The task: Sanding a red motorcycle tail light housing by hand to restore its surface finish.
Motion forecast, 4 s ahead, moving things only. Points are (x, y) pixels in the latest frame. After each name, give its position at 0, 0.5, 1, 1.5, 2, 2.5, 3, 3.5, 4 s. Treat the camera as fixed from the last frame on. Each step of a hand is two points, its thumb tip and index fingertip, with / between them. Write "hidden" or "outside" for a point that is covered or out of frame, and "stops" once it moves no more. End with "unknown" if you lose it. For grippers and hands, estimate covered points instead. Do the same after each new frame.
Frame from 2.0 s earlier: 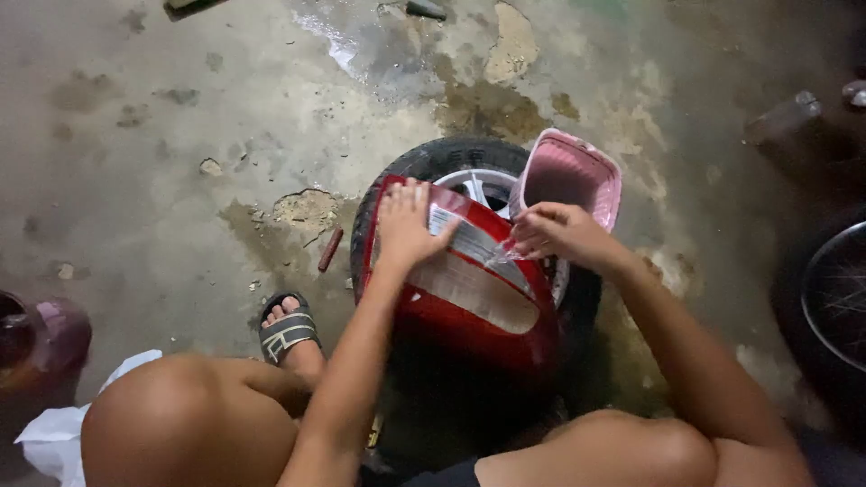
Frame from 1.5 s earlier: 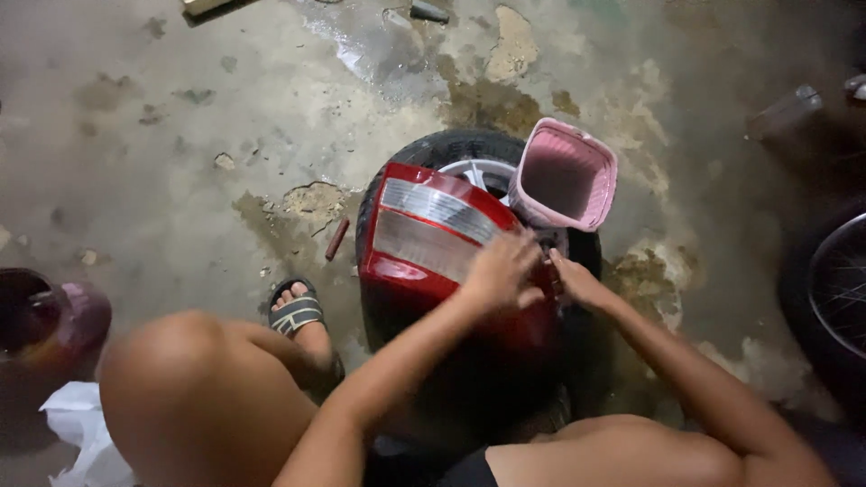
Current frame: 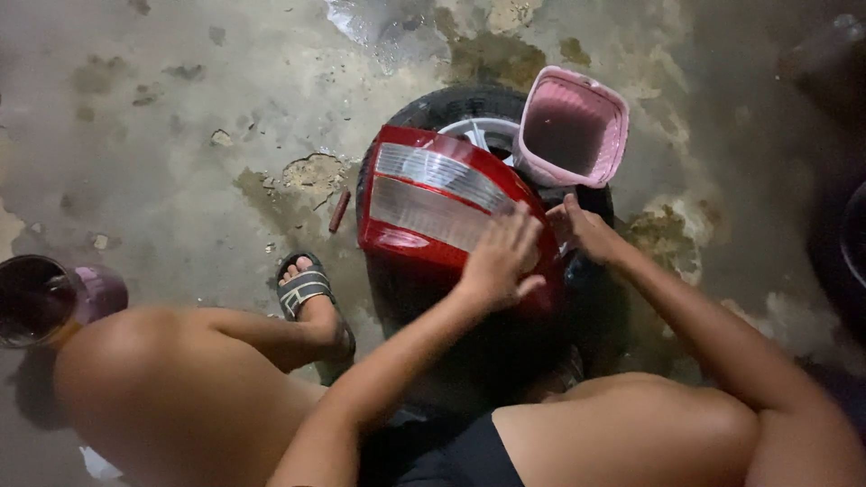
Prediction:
red tail light housing: (457, 214) (455, 213) (456, 211) (454, 200) (470, 185) (472, 180) (466, 175) stops
small piece of sandpaper: hidden (529, 242) (419, 169) (502, 214) hidden hidden hidden hidden (541, 241)
left hand: (544, 284)/(539, 216) (550, 296)/(550, 241) (469, 204)/(428, 158) (534, 270)/(526, 206) (543, 239)/(540, 185) (524, 221)/(490, 158) (549, 247)/(539, 192) (439, 172)/(386, 136) (544, 315)/(563, 246)
right hand: (562, 189)/(536, 221) (568, 195)/(546, 221) (559, 202)/(541, 231) (561, 204)/(546, 229) (576, 167)/(581, 183) (594, 208)/(563, 217) (582, 212)/(562, 222) (579, 212)/(560, 223) (586, 216)/(565, 224)

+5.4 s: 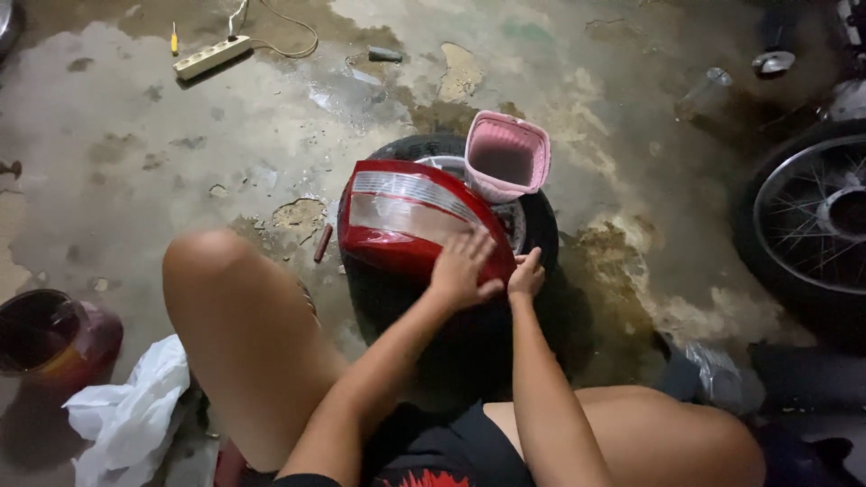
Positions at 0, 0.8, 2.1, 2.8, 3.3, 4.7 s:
left hand: (503, 286)/(491, 238) (502, 321)/(507, 264) (509, 325)/(510, 267) (472, 254)/(443, 206) (488, 256)/(465, 211) (401, 211)/(358, 192)

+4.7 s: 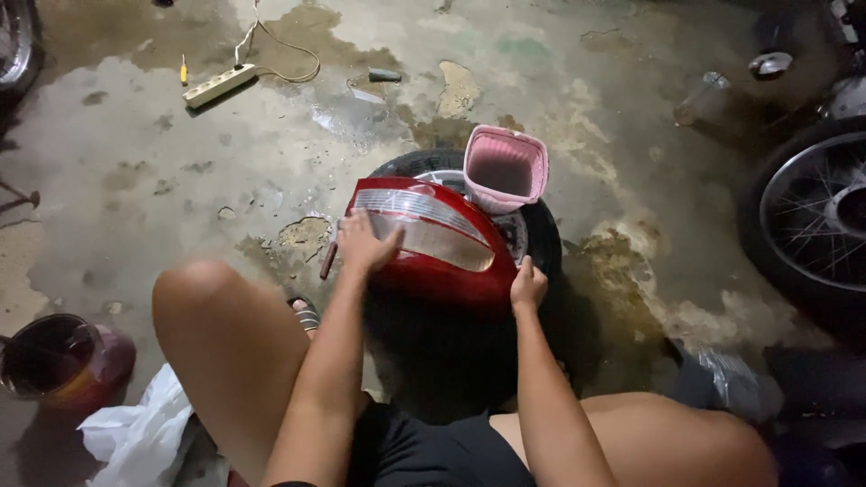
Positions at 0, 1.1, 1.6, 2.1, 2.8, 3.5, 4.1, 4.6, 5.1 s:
left hand: (403, 226)/(361, 209) (499, 290)/(484, 243) (451, 248)/(416, 213) (505, 301)/(494, 253) (509, 342)/(509, 280) (426, 234)/(388, 206) (496, 295)/(487, 242) (438, 232)/(391, 208) (510, 305)/(493, 254)

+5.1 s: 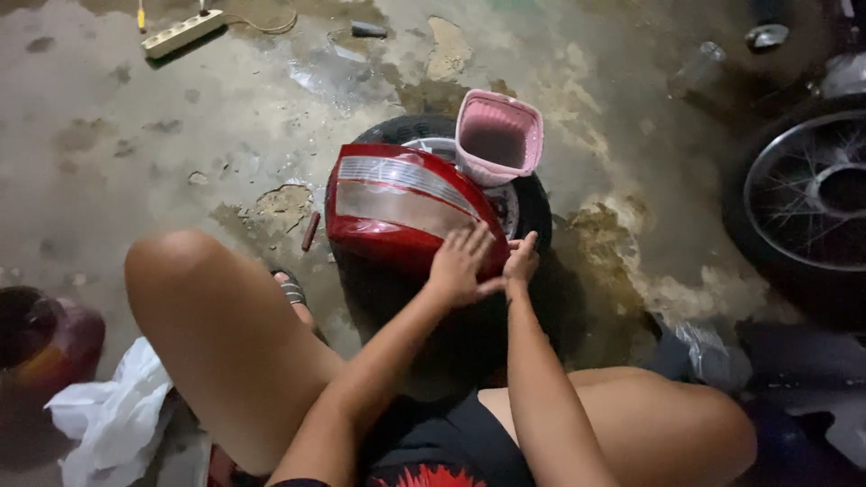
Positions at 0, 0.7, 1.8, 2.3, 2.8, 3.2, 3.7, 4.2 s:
left hand: (505, 287)/(488, 235) (489, 260)/(464, 206) (437, 212)/(385, 176) (486, 235)/(462, 192) (420, 208)/(371, 175) (497, 289)/(487, 233) (383, 192)/(336, 187) (439, 213)/(377, 196)

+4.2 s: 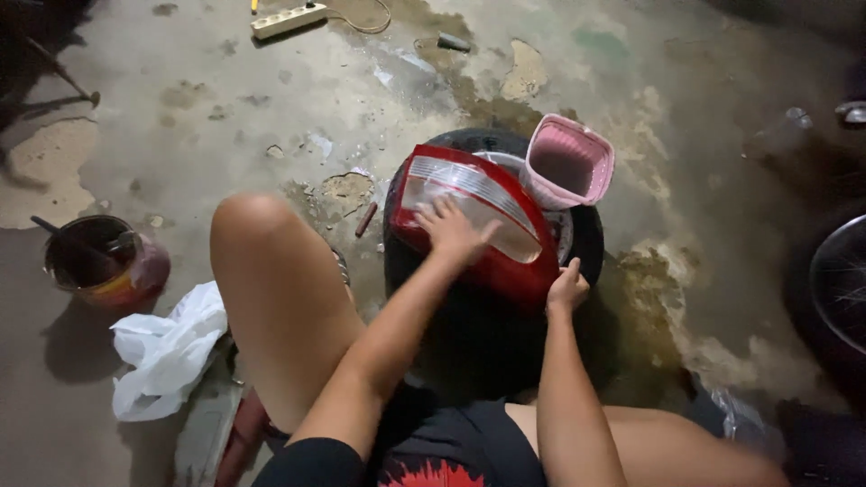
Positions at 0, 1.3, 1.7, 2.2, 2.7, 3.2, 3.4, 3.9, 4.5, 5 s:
small piece of sandpaper: hidden hidden hidden hidden hidden hidden (523, 253) (463, 196) (463, 199) (529, 265)
left hand: (499, 225)/(442, 198) (479, 211)/(422, 187) (469, 201)/(416, 176) (547, 313)/(555, 269) (522, 233)/(494, 191) (525, 269)/(516, 212) (526, 311)/(547, 256) (507, 250)/(476, 188) (508, 255)/(478, 188) (537, 313)/(546, 273)
right hand: (578, 258)/(557, 271) (573, 258)/(553, 270) (572, 256)/(550, 268) (580, 261)/(555, 269) (580, 260)/(551, 269) (584, 262)/(551, 270) (583, 261)/(552, 269) (532, 242)/(528, 248) (523, 251)/(528, 253) (581, 246)/(540, 256)

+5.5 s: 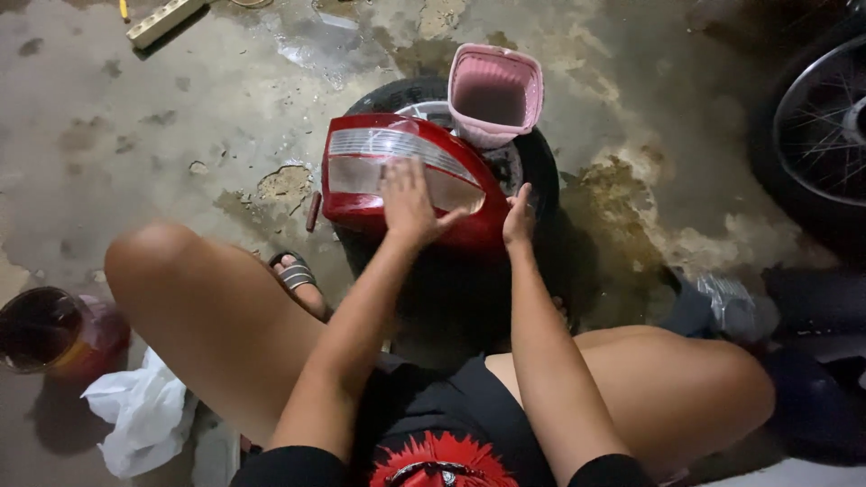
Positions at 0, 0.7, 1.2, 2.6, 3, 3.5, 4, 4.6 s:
small piece of sandpaper: (486, 219) (484, 219) hidden hidden hidden hidden (349, 173) (362, 165)
left hand: (466, 217)/(413, 155) (506, 275)/(502, 217) (416, 164)/(369, 146) (406, 174)/(349, 151) (495, 272)/(493, 194) (468, 227)/(440, 151) (405, 187)/(353, 156) (408, 195)/(356, 148)

